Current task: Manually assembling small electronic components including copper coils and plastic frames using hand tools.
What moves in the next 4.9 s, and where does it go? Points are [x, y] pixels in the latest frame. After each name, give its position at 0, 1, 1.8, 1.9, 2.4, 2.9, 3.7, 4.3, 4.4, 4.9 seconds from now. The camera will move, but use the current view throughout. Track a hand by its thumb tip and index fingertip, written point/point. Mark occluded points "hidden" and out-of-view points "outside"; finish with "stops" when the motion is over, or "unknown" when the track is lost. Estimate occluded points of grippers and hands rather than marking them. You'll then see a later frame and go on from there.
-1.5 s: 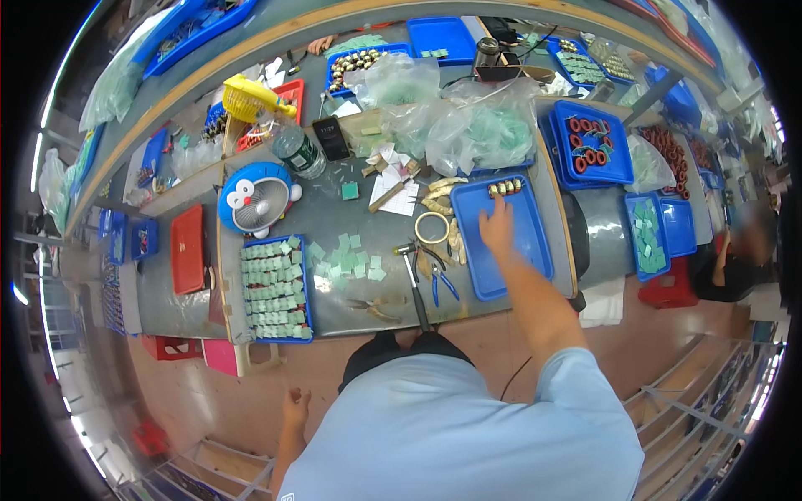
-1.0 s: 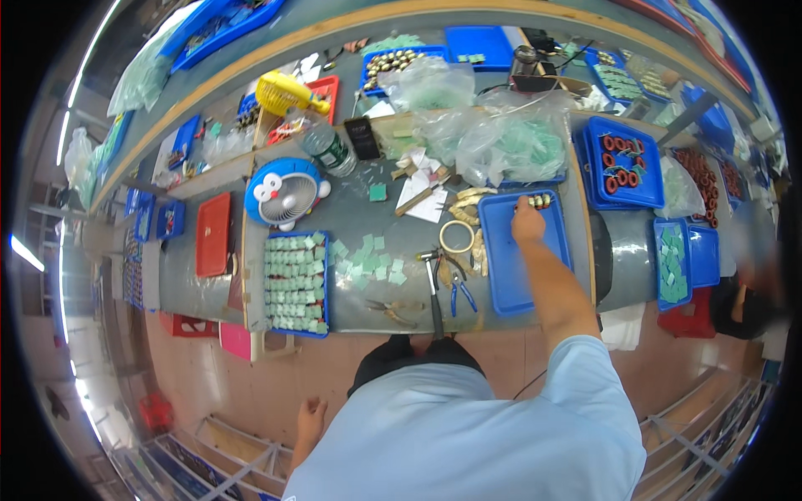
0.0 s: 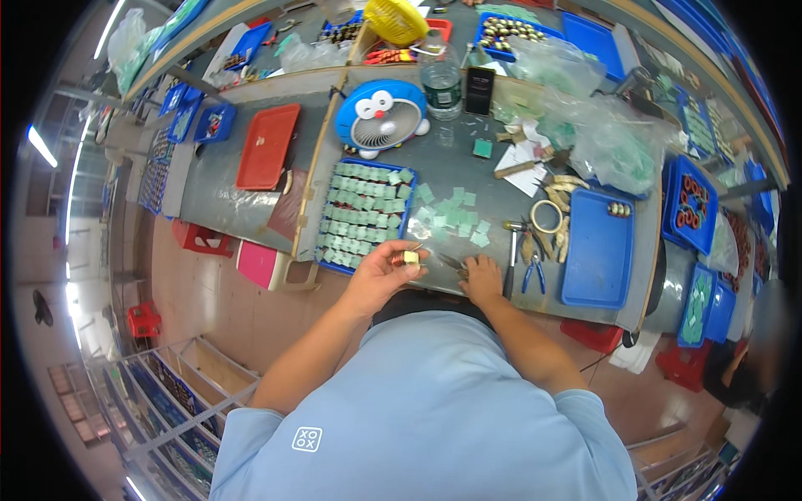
copper coil with yellow core: [406, 258] [398, 246] [387, 255] [385, 255] [367, 240] [386, 256] [385, 244] [382, 245] [381, 248] [384, 264]
worn brown long-nose pliers: [460, 268] [462, 247] [454, 256] [451, 255] [457, 244] [442, 268] [444, 250] [453, 246] [455, 252] [449, 268]
left hand: [414, 268]/[417, 246] [405, 267]/[413, 237] [379, 257]/[404, 242] [375, 258]/[403, 243] [353, 251]/[389, 229] [392, 278]/[397, 238] [414, 261]/[395, 228] [401, 265]/[397, 239] [396, 272]/[398, 242] [395, 291]/[398, 256]
right hand: [462, 284]/[468, 261] [467, 272]/[470, 228] [471, 279]/[462, 238] [472, 278]/[461, 236] [448, 269]/[457, 233] [435, 289]/[446, 254] [454, 275]/[452, 238] [457, 271]/[457, 235] [454, 272]/[457, 231] [463, 282]/[451, 236]

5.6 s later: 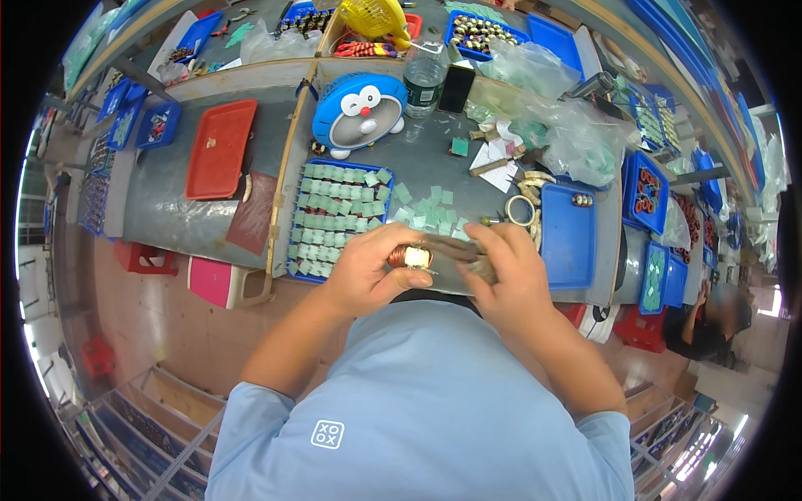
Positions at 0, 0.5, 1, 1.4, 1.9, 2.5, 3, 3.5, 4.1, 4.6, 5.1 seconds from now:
copper coil with yellow core: [410, 257] [434, 251] [459, 261] [482, 279] [496, 277] [502, 286] [506, 288] [500, 287] [477, 267] [469, 246] [456, 253]
worn brown long-nose pliers: [465, 253] [488, 267] [512, 269] [519, 273] [535, 262] [536, 277] [535, 279] [532, 274] [517, 270] [505, 242] [505, 252]
left hand: [432, 288]/[427, 243] [448, 273]/[448, 223] [470, 282]/[467, 238] [490, 297]/[495, 258] [493, 287]/[510, 261] [502, 300]/[505, 276] [516, 311]/[508, 273] [513, 310]/[501, 277] [490, 291]/[472, 244] [487, 260]/[466, 230] [460, 273]/[461, 244]
right hand: [467, 268]/[472, 233] [491, 283]/[499, 241] [512, 283]/[521, 244] [526, 285]/[532, 248] [513, 291]/[512, 261] [531, 289]/[543, 252] [536, 295]/[543, 257] [542, 280]/[546, 255] [508, 283]/[517, 247] [521, 258]/[525, 230] [514, 267]/[513, 229]

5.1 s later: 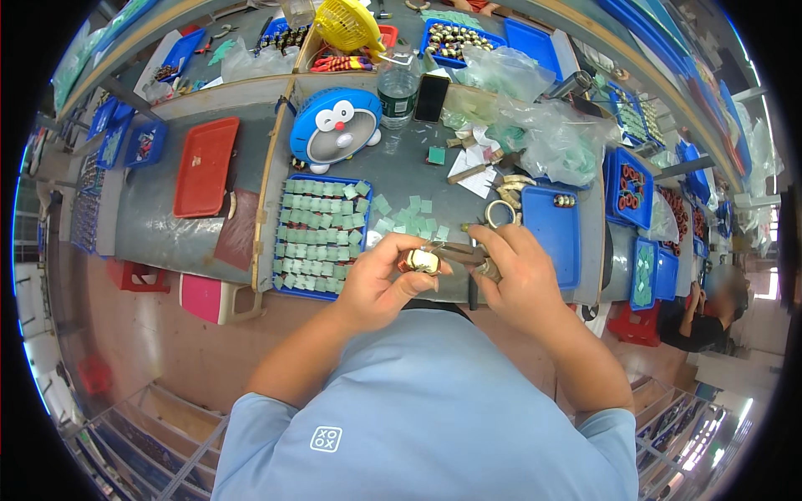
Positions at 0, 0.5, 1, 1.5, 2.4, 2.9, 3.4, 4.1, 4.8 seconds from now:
copper coil with yellow core: [421, 262] [416, 260] [418, 267] [418, 266] [471, 291] [469, 299] [460, 290] [420, 283] [318, 286]
worn brown long-nose pliers: [472, 257] [463, 257] [478, 264] [466, 265] [515, 285] [516, 294] [507, 291] [492, 278] [437, 313]
left hand: [425, 281]/[426, 252] [435, 272]/[417, 243] [427, 288]/[424, 259] [419, 282]/[426, 253] [487, 310]/[480, 286] [482, 320]/[476, 291] [476, 312]/[461, 273] [429, 299]/[420, 266] [323, 293]/[321, 274]
right hand: [484, 272]/[478, 234] [473, 275]/[472, 242] [502, 282]/[494, 253] [473, 276]/[477, 242] [538, 282]/[527, 248] [538, 295]/[526, 268] [513, 300]/[511, 260] [482, 289]/[481, 287] [427, 321]/[429, 321]

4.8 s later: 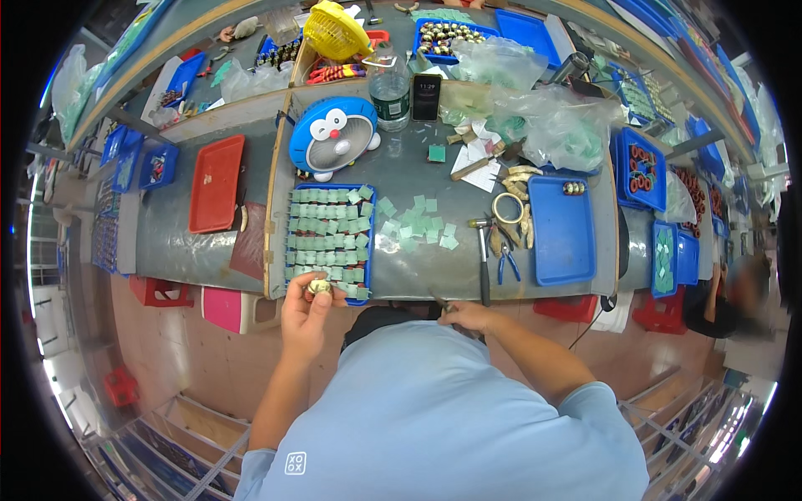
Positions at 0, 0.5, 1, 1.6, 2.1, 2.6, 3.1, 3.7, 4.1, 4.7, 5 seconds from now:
copper coil with yellow core: [320, 288] [307, 302] [354, 293] [462, 294] [482, 306] [495, 313] [500, 306] [494, 292] [496, 295] [496, 284] [496, 283]
worn brown long-nose pliers: [450, 312] [453, 235] [461, 238] [499, 276] [554, 291] [563, 289] [569, 287] [559, 297] [558, 304] [557, 293] [551, 288]
small green square plate: hidden hidden hidden [476, 294] [516, 298] [523, 298] [528, 293] [519, 295] [524, 299] [523, 287] [523, 284]
left hand: [324, 294]/[323, 276] [314, 310]/[312, 289] [357, 303]/[364, 280] [463, 303]/[470, 283] [495, 322]/[493, 285] [511, 326]/[506, 297] [518, 321]/[505, 289] [515, 301]/[501, 272] [518, 300]/[500, 277] [518, 289]/[501, 269] [511, 290]/[500, 268]
right hand: [439, 320]/[442, 320] [451, 244]/[459, 237] [451, 249]/[460, 244] [486, 289]/[476, 285] [526, 309]/[513, 276] [530, 312]/[519, 281] [535, 308]/[523, 280] [517, 320]/[521, 269] [514, 326]/[522, 278] [512, 313]/[523, 265] [508, 310]/[519, 260]

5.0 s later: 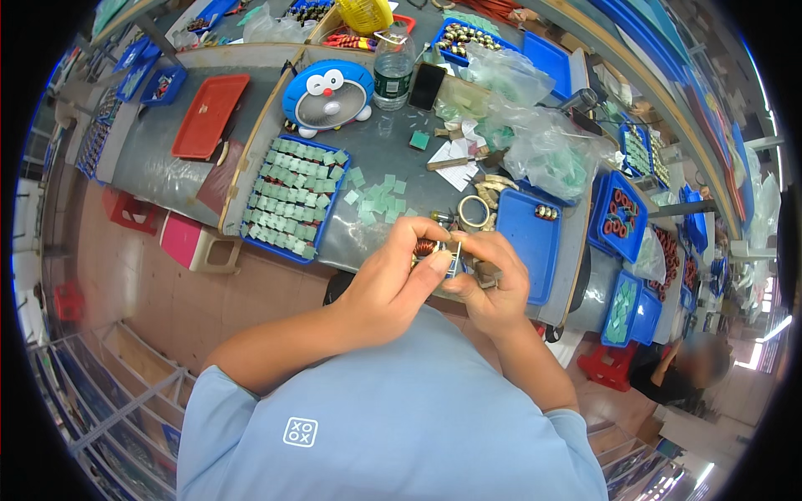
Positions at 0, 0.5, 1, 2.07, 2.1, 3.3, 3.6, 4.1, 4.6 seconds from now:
copper coil with yellow core: [426, 250] [424, 255] [421, 262] [409, 270] [408, 270] [411, 282] [412, 294] [412, 308] [421, 297]
worn brown long-nose pliers: [484, 273] [484, 285] [475, 296] [472, 287] [472, 286] [476, 280] [484, 296] [484, 302] [487, 294]
small green square plate: [455, 261] [455, 265] [451, 273] [440, 278] [440, 278] [438, 275] [446, 287] [446, 295] [452, 285]
left hand: [440, 261]/[435, 238] [439, 272]/[438, 246] [435, 277]/[437, 252] [421, 288]/[426, 270] [420, 288]/[425, 268] [412, 285]/[419, 264] [418, 313]/[426, 278] [420, 329]/[431, 293] [426, 317]/[434, 283]
right hand: [434, 284]/[456, 235] [434, 292]/[460, 245] [430, 294]/[456, 252] [418, 309]/[441, 264] [418, 309]/[439, 265] [437, 292]/[435, 259] [442, 307]/[443, 266] [442, 317]/[444, 275] [448, 307]/[449, 267]

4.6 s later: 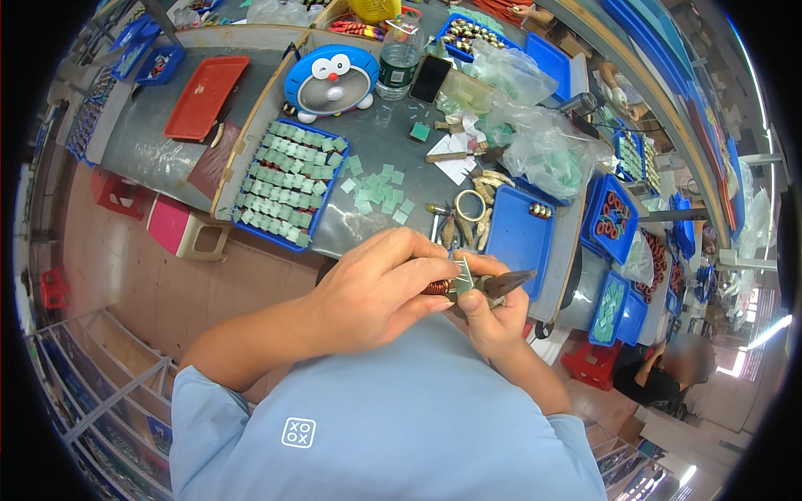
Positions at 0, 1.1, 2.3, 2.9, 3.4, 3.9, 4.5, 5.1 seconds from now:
copper coil with yellow core: [436, 287] [440, 297] [413, 263] [424, 265] [425, 257] [439, 275] [423, 287] [435, 288]
worn brown long-nose pliers: [497, 286] [495, 283] [464, 310] [475, 310] [490, 271] [496, 274] [475, 278] [484, 281]
small green square plate: [462, 276] [460, 284] [440, 279] [450, 280] [454, 260] [467, 279] [449, 287] [454, 288]
left hand: [439, 307]/[451, 272] [438, 316]/[454, 283] [433, 266]/[427, 265] [443, 268]/[435, 265] [432, 278]/[438, 250] [444, 305]/[471, 279] [424, 301]/[443, 285] [429, 304]/[453, 292]
right hand: [459, 297]/[460, 257] [460, 299]/[454, 265] [425, 296]/[447, 254] [434, 299]/[454, 255] [456, 286]/[462, 239] [477, 292]/[453, 258] [462, 296]/[439, 272] [452, 306]/[443, 277]

